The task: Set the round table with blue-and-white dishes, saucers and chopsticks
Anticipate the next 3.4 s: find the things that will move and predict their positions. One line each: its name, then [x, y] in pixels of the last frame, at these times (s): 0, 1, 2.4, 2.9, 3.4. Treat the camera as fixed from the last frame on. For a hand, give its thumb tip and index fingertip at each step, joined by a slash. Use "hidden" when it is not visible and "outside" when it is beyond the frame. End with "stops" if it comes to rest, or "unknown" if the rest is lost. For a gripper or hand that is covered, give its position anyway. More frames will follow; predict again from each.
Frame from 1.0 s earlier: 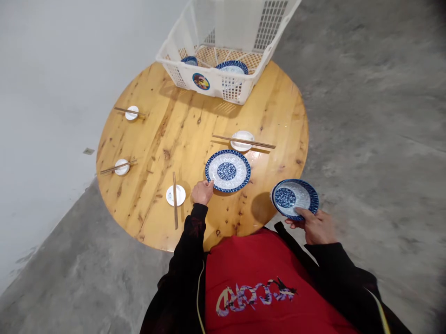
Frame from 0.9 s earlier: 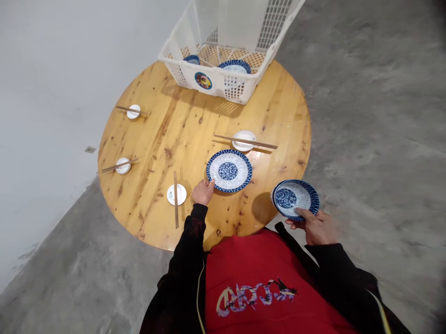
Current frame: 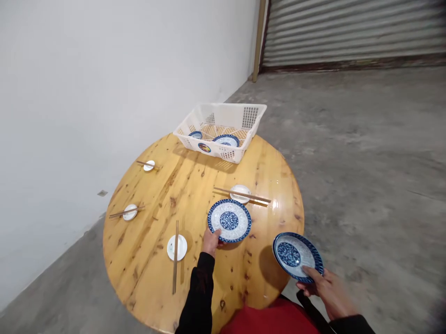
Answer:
blue-and-white plate: [229, 221] [232, 249] [368, 204] [307, 152] [268, 168]
stack of blue-and-white bowls: [298, 257] [305, 258] hidden hidden [276, 91]
left hand: [220, 229]/[220, 227] [225, 258]/[223, 264] [368, 217]/[356, 222] [307, 160]/[295, 165] [272, 173]/[267, 179]
right hand: [297, 265]/[304, 271] [306, 271]/[315, 273] unknown

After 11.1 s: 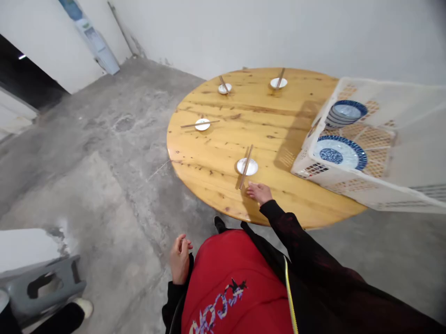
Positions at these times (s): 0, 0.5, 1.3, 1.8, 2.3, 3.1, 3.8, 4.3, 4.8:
wooden chopsticks: [247, 166] [247, 166] [201, 161] [201, 150] [202, 143] [200, 129] [198, 134] [177, 130] [166, 131]
small white saucer: [247, 167] [247, 167] [247, 167] [247, 167] [247, 167] [247, 167] [247, 167] [249, 165] [215, 131]
left hand: [187, 237]/[188, 235] [189, 213]/[190, 215] [155, 171]/[160, 172] [171, 137]/[175, 136] [188, 126]/[188, 124] [188, 139]/[190, 144] [201, 130]/[200, 137] [180, 127]/[179, 135] [169, 127]/[169, 135]
right hand: [247, 181]/[250, 187] [239, 175]/[240, 178] [189, 172]/[193, 172] [189, 153]/[192, 158] [191, 144]/[192, 151] [190, 127]/[190, 132] [195, 137]/[194, 144] [247, 172]/[245, 171] [217, 135]/[217, 137]

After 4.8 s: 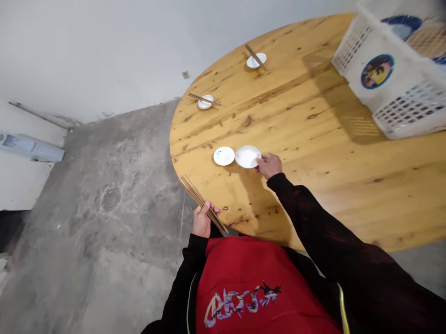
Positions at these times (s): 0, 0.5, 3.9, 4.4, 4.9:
wooden chopsticks: [204, 205] [170, 193] hidden [213, 129] [205, 110]
wooden chopsticks: [205, 99] [205, 99] [210, 101] [215, 101] [206, 100]
small white saucer: [248, 157] [230, 156] hidden [210, 133] [200, 119]
left hand: [211, 201]/[213, 207] [174, 188]/[179, 195] [192, 96]/[197, 92] [195, 98]/[199, 99] [187, 101]/[184, 103]
right hand: [257, 159]/[254, 161] [234, 157]/[237, 155] unknown

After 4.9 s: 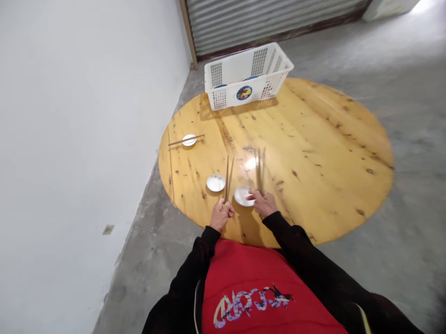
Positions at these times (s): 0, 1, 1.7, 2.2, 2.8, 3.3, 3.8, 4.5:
wooden chopsticks: [261, 173] [244, 197] [247, 190] [233, 188] [226, 167] [264, 176] [269, 186] [274, 198]
wooden chopsticks: [187, 140] [187, 140] [187, 140] [189, 139] [228, 169] hidden hidden hidden
small white saucer: [189, 140] [189, 140] [189, 140] [189, 140] [189, 140] [189, 140] [192, 138] [216, 176]
left hand: [228, 201]/[228, 207] [240, 187]/[242, 191] [191, 151]/[192, 149] [178, 148]/[179, 151] [219, 190]/[221, 193] [190, 154]/[192, 156] [187, 143]/[190, 144] [210, 174]/[206, 178]
right hand: [250, 189]/[250, 195] [240, 205]/[242, 215] [231, 194]/[235, 206] [220, 187]/[221, 197] [213, 169]/[216, 179] [242, 181]/[246, 190] unknown

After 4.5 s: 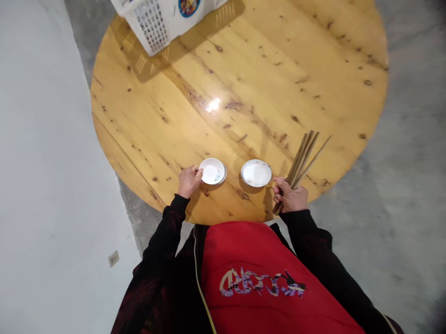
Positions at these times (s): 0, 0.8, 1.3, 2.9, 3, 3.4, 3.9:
wooden chopsticks: [298, 171] [298, 174] [302, 172] [277, 172] [283, 175] [313, 182] [372, 156]
small white saucer: [212, 171] [218, 171] [260, 172] [264, 195] [275, 201] [296, 204] [358, 183]
left hand: [200, 170]/[199, 177] [208, 169]/[206, 176] [247, 168]/[243, 172] [262, 192]/[244, 181] unknown
right hand: [275, 178]/[275, 181] [277, 181]/[277, 185] [284, 178]/[281, 182] [277, 192]/[265, 192] [284, 196]/[271, 195] [310, 202]/[297, 204] [372, 178]/[346, 181]

